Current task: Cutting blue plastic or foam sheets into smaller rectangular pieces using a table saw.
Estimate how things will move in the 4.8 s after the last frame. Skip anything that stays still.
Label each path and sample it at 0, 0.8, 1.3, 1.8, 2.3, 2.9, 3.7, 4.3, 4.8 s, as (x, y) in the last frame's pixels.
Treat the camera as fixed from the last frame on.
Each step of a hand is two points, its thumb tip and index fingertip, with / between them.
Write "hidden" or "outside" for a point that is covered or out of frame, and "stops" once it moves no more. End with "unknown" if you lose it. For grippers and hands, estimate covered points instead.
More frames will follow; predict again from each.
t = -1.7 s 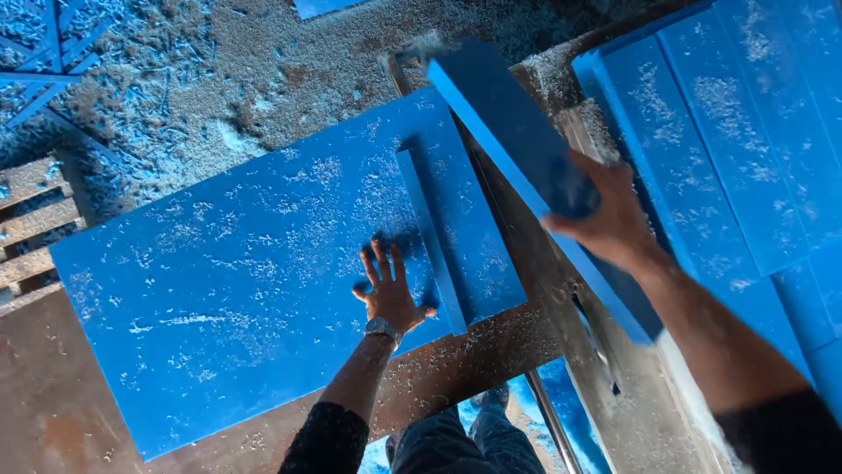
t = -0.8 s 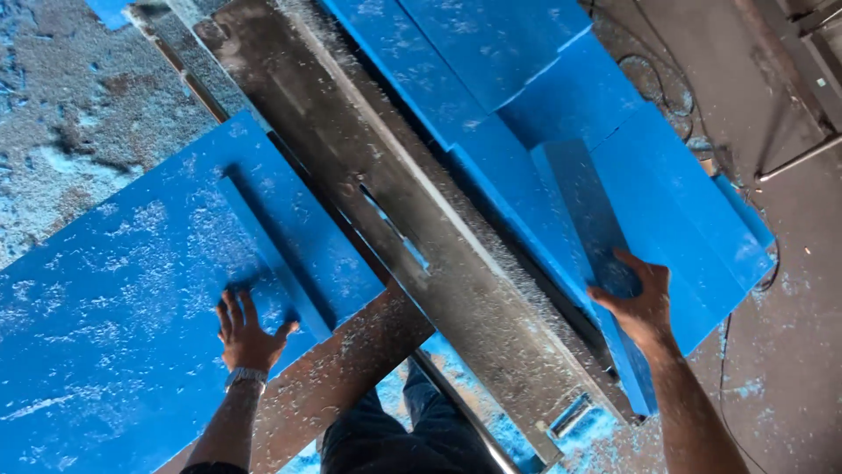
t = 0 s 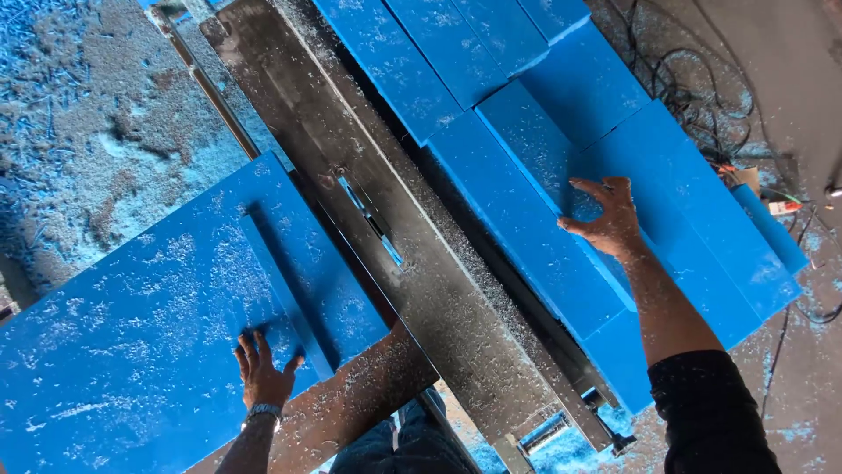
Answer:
large blue sheet: (151, 342) (153, 352) (157, 343) (139, 385) (130, 422) (123, 456) stops
blue rectangular strip: (559, 191) (563, 182) (477, 164) stops
rusty metal sliding table: (329, 415) (331, 416) outside outside outside outside stops
left hand: (303, 356)/(255, 334) (308, 356)/(260, 335) (313, 359)/(267, 341) (334, 381)/(289, 362) (322, 405)/(293, 388) (234, 455)/(263, 440) outside outside outside
right hand: (562, 227)/(576, 186) (536, 208)/(556, 167) (504, 206)/(525, 181) (391, 411)/(399, 413) (352, 466)/(349, 451) outside (355, 250)/(372, 219) (397, 363)/(413, 369) (401, 443)/(390, 415)

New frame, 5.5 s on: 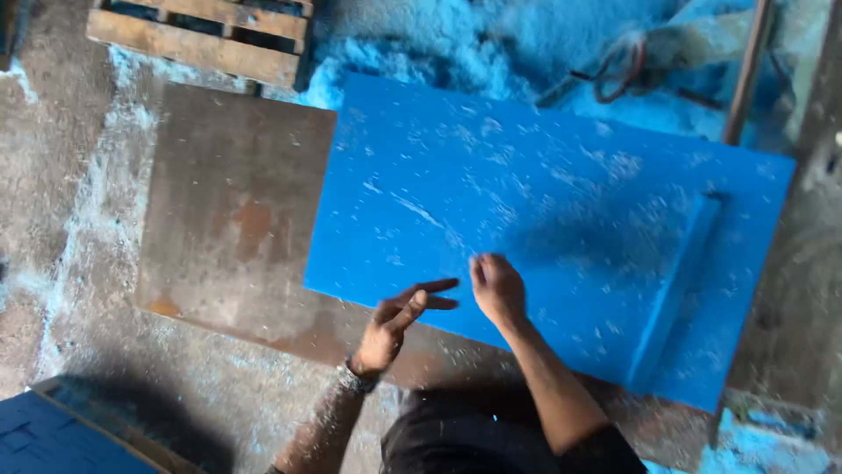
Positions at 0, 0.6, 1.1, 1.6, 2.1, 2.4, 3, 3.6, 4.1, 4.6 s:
large blue sheet: (546, 237) (527, 227) (520, 250) (554, 256) (568, 254) (567, 251) (590, 260) (575, 265) (582, 276) (579, 270)
narrow blue push stick: (672, 292) (672, 292) (672, 292) (672, 292) (672, 292) (672, 292) (792, 328) outside outside outside
left hand: (423, 282)/(449, 282) (352, 127)/(341, 127) (361, 162)/(359, 156) (387, 173)/(379, 167) (383, 178)/(382, 175) (387, 178)/(374, 170) (580, 377)/(594, 326) (583, 378)/(593, 328) (585, 383)/(587, 328) (576, 382)/(586, 329)
right hand: (469, 269)/(477, 278) (527, 339)/(488, 353) (554, 358)/(516, 376) (583, 371)/(551, 392) (592, 373)/(559, 394) (591, 374)/(565, 397) (694, 382)/(738, 391) outside outside outside

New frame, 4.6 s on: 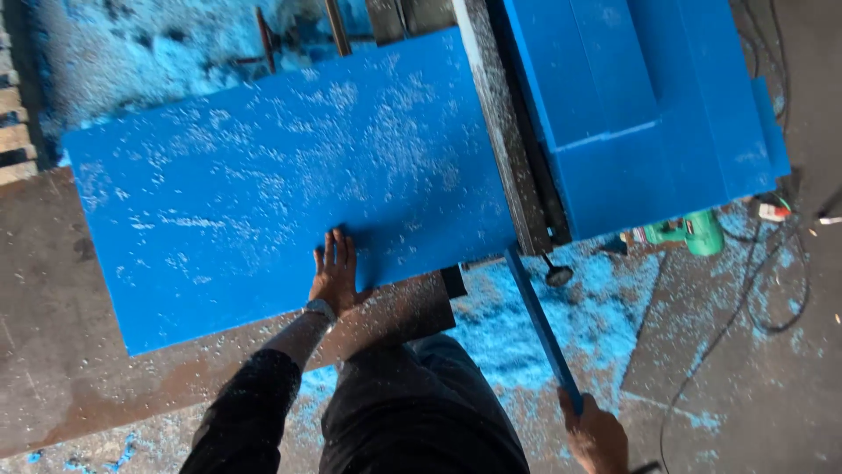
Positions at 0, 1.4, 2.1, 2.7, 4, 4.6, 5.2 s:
large blue sheet: (292, 188) (296, 178) (293, 163) (283, 144) (259, 102) (248, 92) (216, 81)
narrow blue push stick: (543, 329) (549, 325) (542, 309) (537, 284) (527, 223) (520, 208) (498, 155)
rusty metal sliding table: (125, 371) (132, 361) (135, 345) (135, 336) (111, 274) (103, 269) (92, 246)
left hand: (372, 288)/(348, 238) (372, 277)/(348, 228) (368, 262)/(344, 213) (367, 247)/(339, 198) (349, 192)/(314, 144) (339, 185)/(305, 135) (333, 167)/(298, 122)
right hand: (562, 397)/(580, 421) (564, 393)/(580, 402) (556, 369)/(573, 389) (556, 345)/(572, 367) (542, 263)/(562, 277) (535, 243)/(558, 262) (513, 188)/(535, 215)

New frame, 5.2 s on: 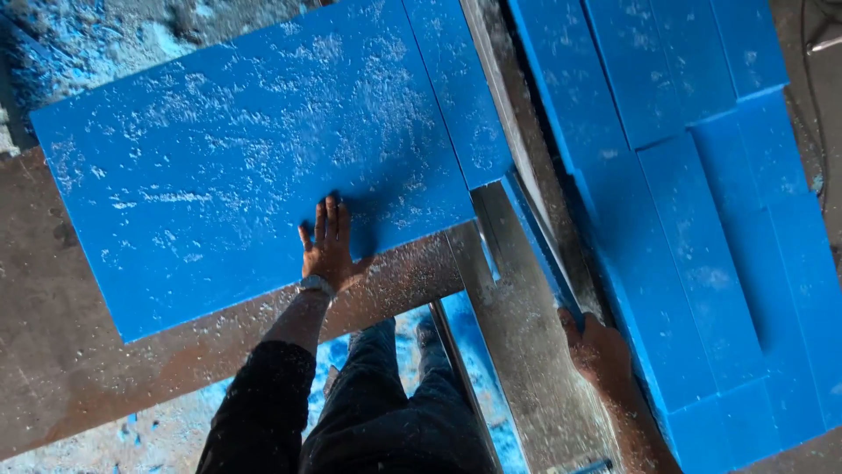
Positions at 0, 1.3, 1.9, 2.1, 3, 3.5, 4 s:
large blue sheet: (257, 161) (238, 123) (255, 115) (258, 133) (245, 189) (257, 223) (263, 230)
narrow blue push stick: (542, 250) (343, 162) stops
blue rectangular strip: (454, 76) outside outside (435, 12) (705, 307) (737, 199) (733, 173)
rusty metal sliding table: (118, 366) outside outside outside (330, 332) (382, 352) (394, 357)
left hand: (372, 254)/(340, 206) (350, 156)/(316, 105) (347, 175)/(319, 98) (347, 189)/(320, 115) (330, 240)/(304, 206) (331, 282)/(308, 251) (331, 293)/(311, 261)
right hand: (566, 316)/(582, 341) outside outside (430, 60)/(480, 9) (658, 309)/(710, 270) (708, 206)/(743, 163) (707, 183)/(729, 156)

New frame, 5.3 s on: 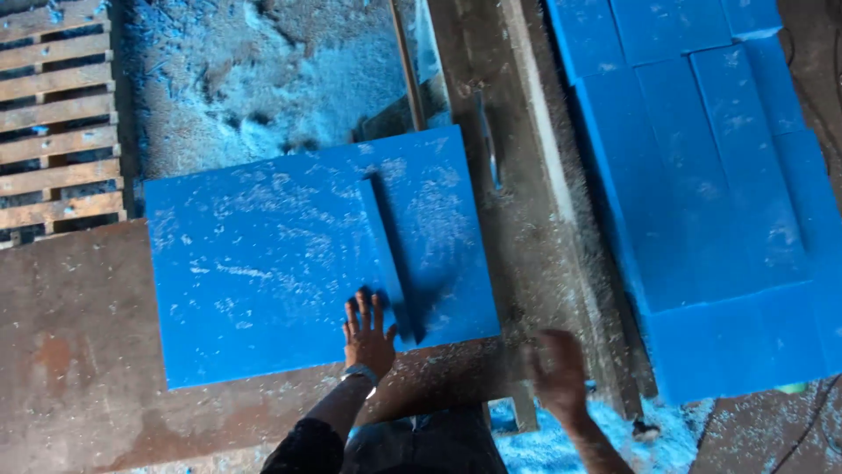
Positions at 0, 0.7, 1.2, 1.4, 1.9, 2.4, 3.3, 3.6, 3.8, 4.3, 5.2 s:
large blue sheet: (320, 257) (315, 295) (311, 301) (310, 303) (355, 288) (339, 302) (339, 302) (339, 302) (339, 302) (355, 303) (379, 302)
rusty metal sliding table: (145, 388) (114, 387) stops
left hand: (394, 326)/(374, 295) (328, 356)/(323, 344) (179, 331)/(166, 335) (170, 333)/(161, 333) (213, 329)/(202, 331) (368, 352)/(339, 331) (258, 359)/(311, 328) (256, 333)/(254, 317) (248, 310)/(233, 305) (230, 286)/(215, 288) (255, 279)/(231, 284)
right hand: (530, 348)/(537, 335) (487, 351)/(481, 373) (493, 369)/(479, 397) (492, 374)/(480, 394) (508, 360)/(509, 401) (485, 198)/(508, 176) (314, 340)/(313, 309) (262, 364)/(258, 349) (391, 371)/(392, 374) (519, 369)/(514, 395) (537, 364)/(535, 394)

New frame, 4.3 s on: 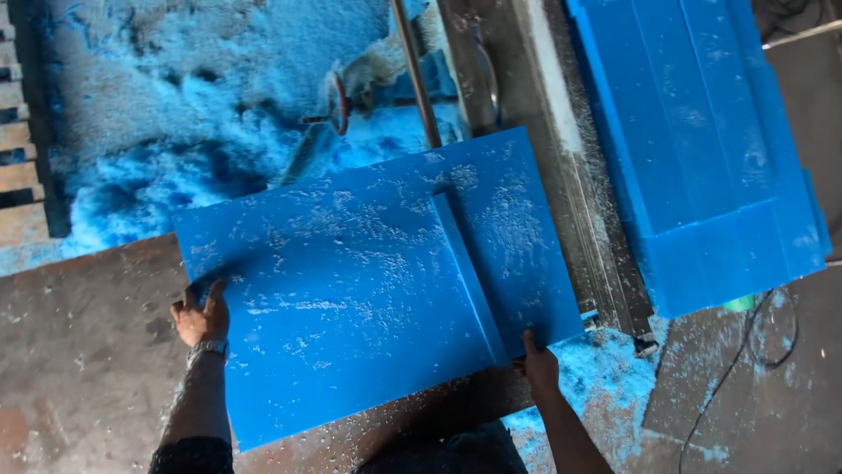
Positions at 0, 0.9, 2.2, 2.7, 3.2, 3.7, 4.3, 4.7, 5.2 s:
large blue sheet: (382, 283) (410, 279) (444, 285) (453, 292) (457, 288) (453, 282) (448, 275) (445, 272) (444, 265)
narrow blue push stick: (470, 279) (470, 279) (623, 386) (707, 449) (708, 440) (700, 431) (663, 404) (654, 398) (666, 396)
rusty metal sliding table: (145, 382) (145, 382) (145, 382) (145, 382) (145, 382) (145, 382) (231, 409) (229, 404) (230, 402)
left hand: (218, 281)/(197, 286) (253, 270)/(221, 279) (451, 364)/(433, 322) (455, 361)/(429, 321) (455, 361)/(431, 320) (453, 360)/(428, 316) (448, 354)/(427, 312) (448, 350)/(426, 309) (447, 345)/(424, 303)
right hand: (527, 332)/(522, 357) (544, 325)/(540, 353) (585, 415)/(584, 422) (652, 471)/outside (655, 462)/(667, 471) (651, 460)/(665, 471) (634, 446)/(648, 451) (629, 440)/(643, 445) (636, 438)/(649, 442)

